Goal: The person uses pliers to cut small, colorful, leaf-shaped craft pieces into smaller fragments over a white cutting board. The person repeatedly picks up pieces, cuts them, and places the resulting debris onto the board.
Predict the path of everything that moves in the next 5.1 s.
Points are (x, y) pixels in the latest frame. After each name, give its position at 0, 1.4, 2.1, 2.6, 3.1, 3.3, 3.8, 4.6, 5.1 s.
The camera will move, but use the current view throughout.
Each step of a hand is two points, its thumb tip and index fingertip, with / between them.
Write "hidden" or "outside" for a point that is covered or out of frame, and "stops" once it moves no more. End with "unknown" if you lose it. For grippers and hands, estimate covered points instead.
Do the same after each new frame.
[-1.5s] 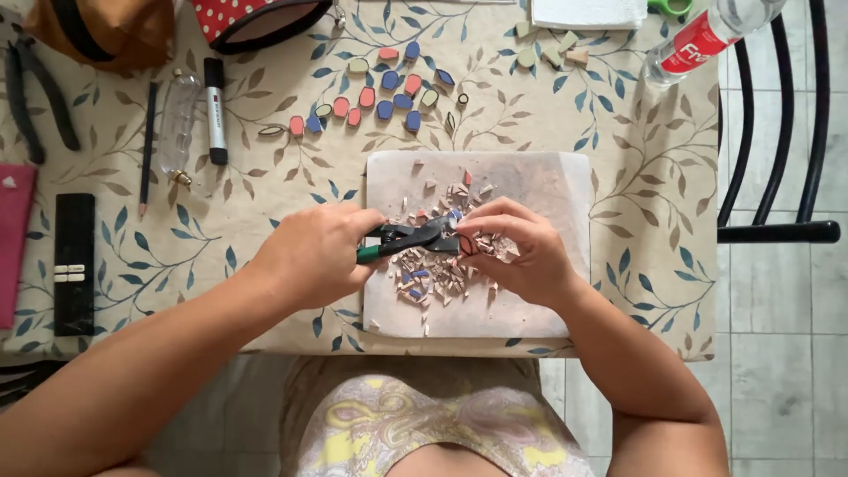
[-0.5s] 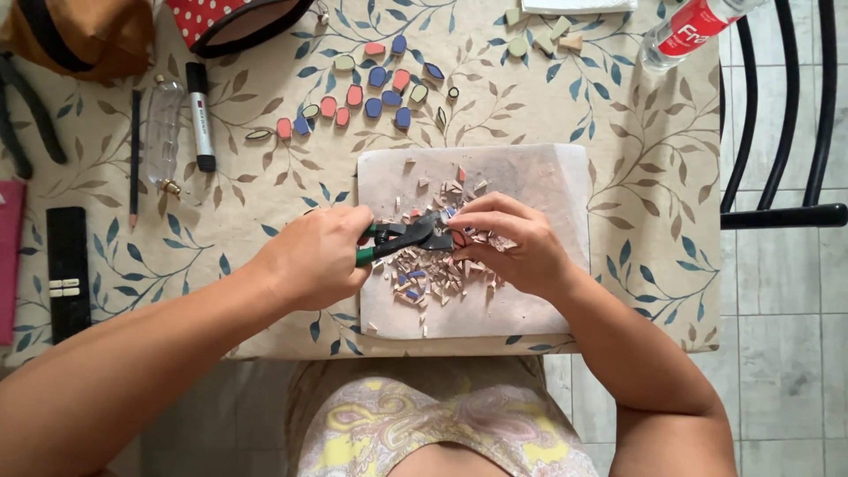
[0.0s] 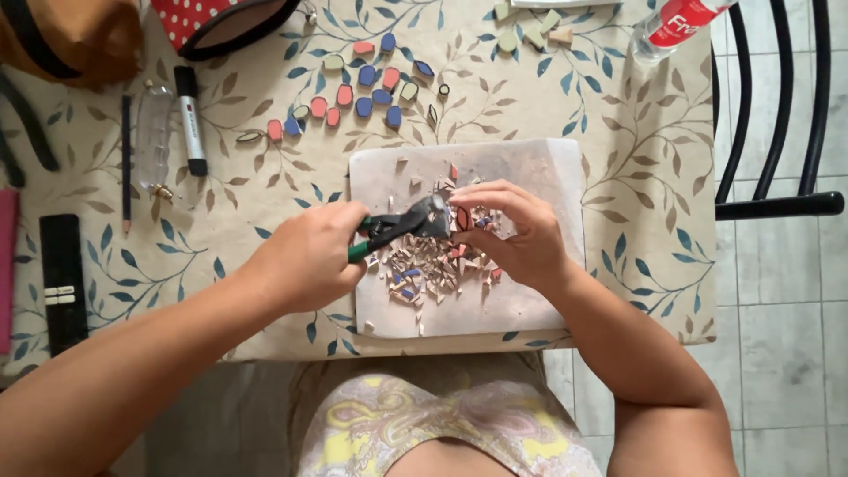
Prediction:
left hand: (358, 258)/(359, 245) (366, 269)/(366, 256) (366, 272)/(375, 252) (367, 273)/(379, 250) (368, 278)/(376, 260) (368, 271)/(371, 254) (373, 261)/(366, 244) (371, 262)/(382, 233) (369, 261)/(379, 238)
right hand: (450, 235)/(457, 201) (450, 238)/(456, 211) (453, 229)/(467, 200) (454, 228)/(468, 201) (454, 231)/(467, 207) (457, 228)/(464, 188) (474, 211)/(474, 190) (471, 209)/(466, 192) (469, 211)/(465, 196)

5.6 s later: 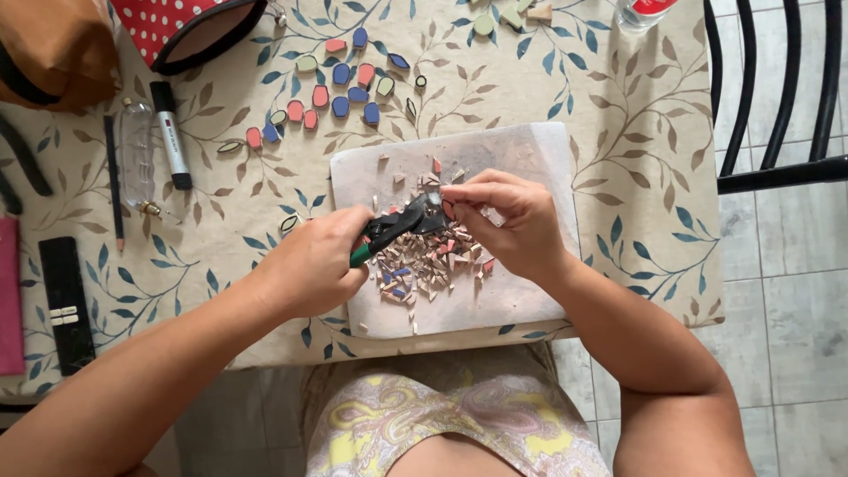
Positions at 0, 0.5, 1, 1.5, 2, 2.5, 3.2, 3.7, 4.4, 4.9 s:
right hand: (452, 208)/(445, 190) (454, 208)/(447, 191) (458, 205)/(453, 185) (456, 205)/(454, 183) (461, 205)/(457, 184) (465, 201)/(462, 181) (457, 205)/(461, 169) (454, 205)/(452, 173) (456, 208)/(456, 183) (454, 208)/(450, 188)

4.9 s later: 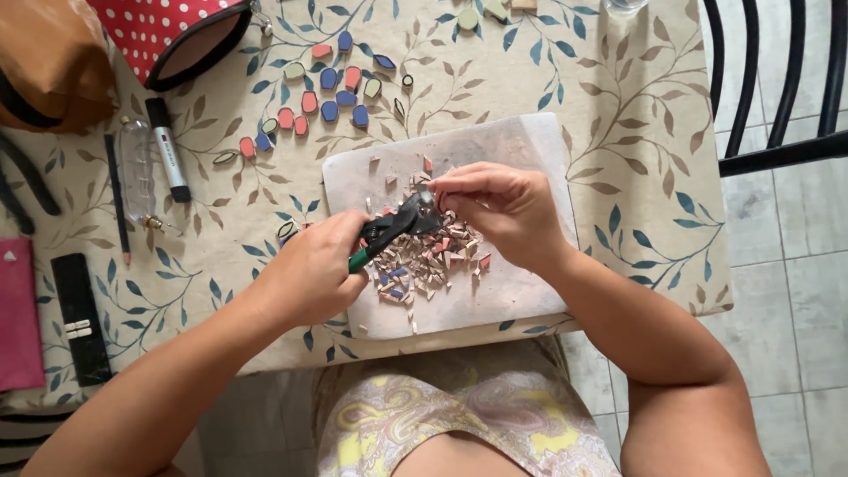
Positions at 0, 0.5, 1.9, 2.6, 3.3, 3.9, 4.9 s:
right hand: (442, 207)/(437, 187) (447, 206)/(441, 189) (451, 198)/(451, 176) (445, 202)/(445, 178) (445, 204)/(441, 184) (446, 206)/(441, 187) (445, 203)/(435, 193)

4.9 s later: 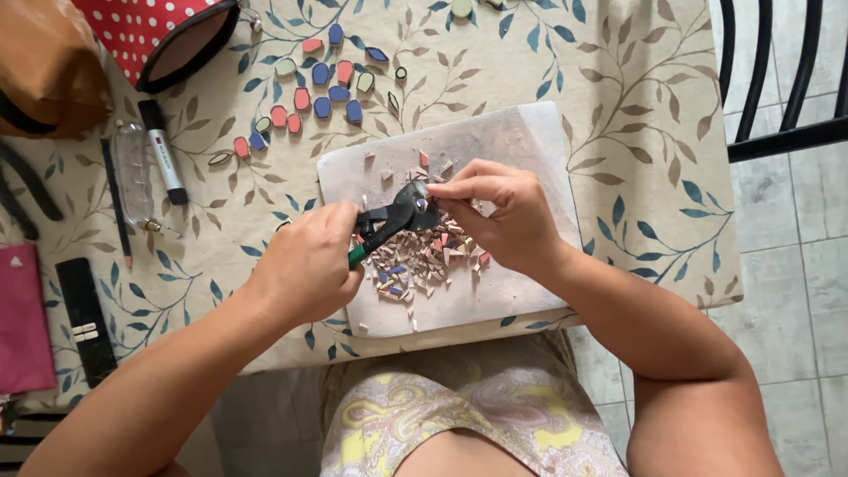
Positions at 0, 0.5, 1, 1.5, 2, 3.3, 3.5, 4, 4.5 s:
green-handled tile nippers: (386, 223) (379, 219) (378, 221) (380, 221) (384, 221) (178, 407) (131, 408) (121, 362) (120, 350)
red leaf-shaped tile piece: (432, 193) (435, 189) (431, 200) (431, 201) (432, 200) (431, 169) (408, 130) (397, 119) (386, 108)
left hand: (350, 261)/(352, 237) (346, 261)/(349, 235) (345, 260)/(354, 219) (347, 259)/(354, 221) (347, 257)/(351, 231) (229, 416)/(215, 372) (183, 404)/(164, 368) (168, 377)/(142, 338) (219, 352)/(140, 334)
right hand: (438, 201)/(427, 191) (443, 197)/(435, 182) (439, 206)/(432, 201) (438, 203)/(430, 202) (439, 204)/(431, 203) (430, 173)/(427, 165) (404, 129)/(399, 126) (356, 114)/(352, 119) (335, 245)/(321, 217)

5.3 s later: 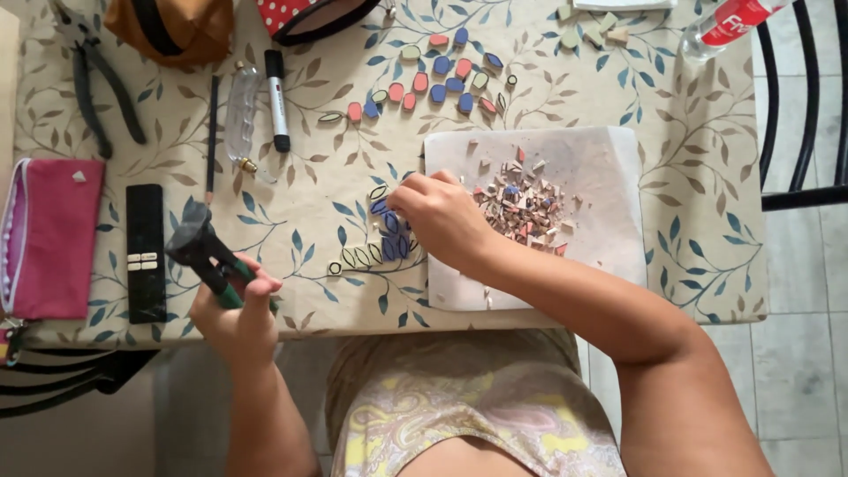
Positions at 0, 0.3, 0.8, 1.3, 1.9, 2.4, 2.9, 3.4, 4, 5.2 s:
green-handled tile nippers: (212, 264) (254, 261) (408, 195) (459, 196) (466, 198) (467, 199) (466, 201) (466, 189) (473, 203) (477, 195)
red leaf-shaped tile piece: hidden hidden (541, 174) (538, 194) (539, 196) (539, 196) (542, 194) (553, 181) (555, 182) (557, 171)
left hand: (278, 268)/(262, 273) (311, 268)/(281, 268) (404, 230)/(400, 190) (420, 208)/(433, 187) (421, 200)/(438, 190) (423, 195)/(438, 196) (421, 198)/(435, 206) (416, 205)/(434, 203) (437, 209)/(453, 199) (440, 203)/(454, 198)
right hand: (397, 204)/(398, 208) (470, 211)/(461, 191) (533, 198)/(536, 156) (526, 218)/(531, 178) (527, 215)/(530, 182) (525, 213)/(527, 185) (528, 211)/(530, 185) (535, 198)/(543, 169) (537, 198)/(546, 172) (553, 175)/(556, 160)

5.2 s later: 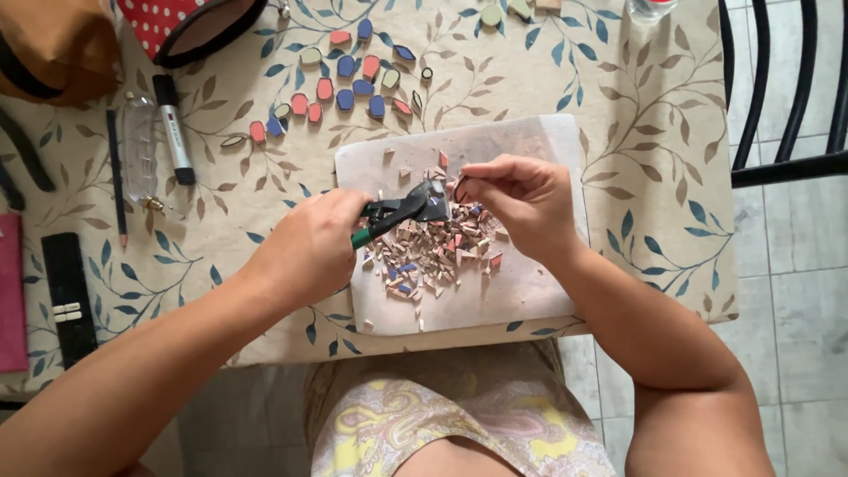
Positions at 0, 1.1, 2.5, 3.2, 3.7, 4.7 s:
left hand: (348, 229)/(365, 220) (345, 233)/(352, 235) (347, 232)/(362, 210) (349, 232)/(363, 214) (344, 237)/(355, 225) (360, 227)/(372, 208)
right hand: (465, 188)/(466, 171) (464, 192)/(465, 174) (455, 201)/(461, 189) (458, 204)/(461, 195) (464, 201)/(465, 191) (461, 196)/(472, 173)

